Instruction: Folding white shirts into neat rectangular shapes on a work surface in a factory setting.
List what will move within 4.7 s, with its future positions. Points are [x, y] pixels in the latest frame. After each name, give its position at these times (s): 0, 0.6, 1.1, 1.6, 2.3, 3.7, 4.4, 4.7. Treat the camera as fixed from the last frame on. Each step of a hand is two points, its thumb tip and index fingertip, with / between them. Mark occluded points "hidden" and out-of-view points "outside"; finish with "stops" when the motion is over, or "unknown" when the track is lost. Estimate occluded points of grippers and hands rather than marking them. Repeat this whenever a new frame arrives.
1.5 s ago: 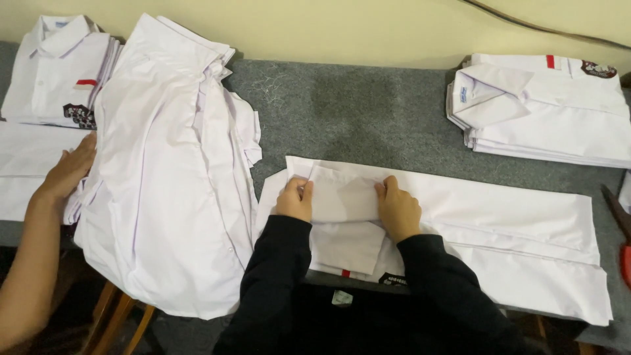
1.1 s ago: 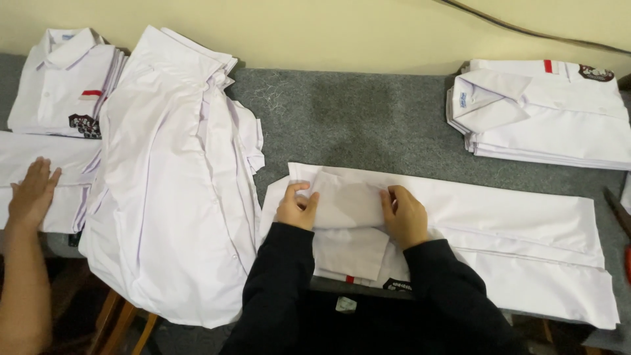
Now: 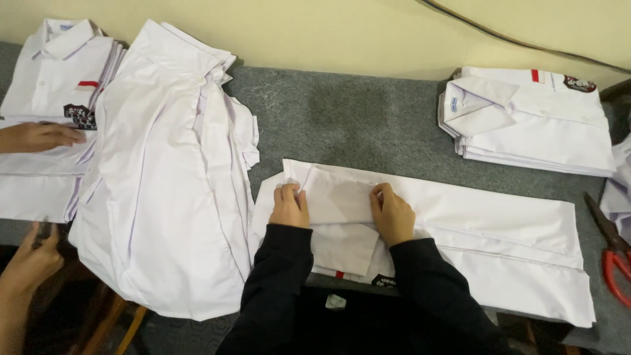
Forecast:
left hand: [302, 192]/[297, 190] [333, 195]/[333, 183] [333, 200]/[320, 176] [334, 201]/[315, 172] [330, 196]/[306, 169] stops
right hand: [373, 197]/[377, 195] [341, 209]/[344, 185] [340, 211]/[351, 185] [342, 208]/[357, 181] [348, 204]/[365, 179] [498, 215]/[521, 199] [526, 215]/[557, 204] [528, 215]/[557, 206]

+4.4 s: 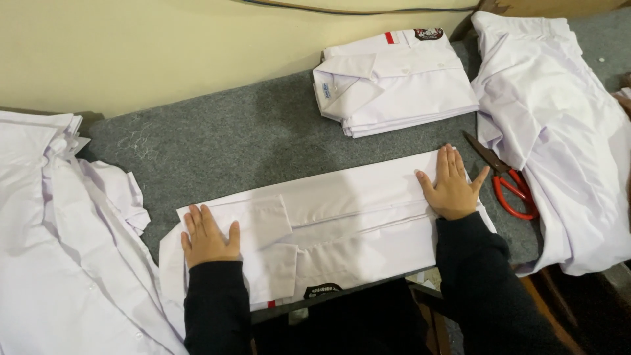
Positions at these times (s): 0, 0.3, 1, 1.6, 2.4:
white shirt with black badge and red patch: [330, 229] [330, 229] [337, 232] [329, 200] [306, 216]
left hand: [236, 225]/[203, 207] [237, 225]/[203, 208] [183, 205]/[180, 209] [169, 175]/[167, 177] [182, 268]/[177, 270]
right hand: [420, 171]/[443, 150] [422, 170]/[443, 151] [447, 152]/[446, 147] [456, 120]/[457, 119] [235, 188]/[224, 167]

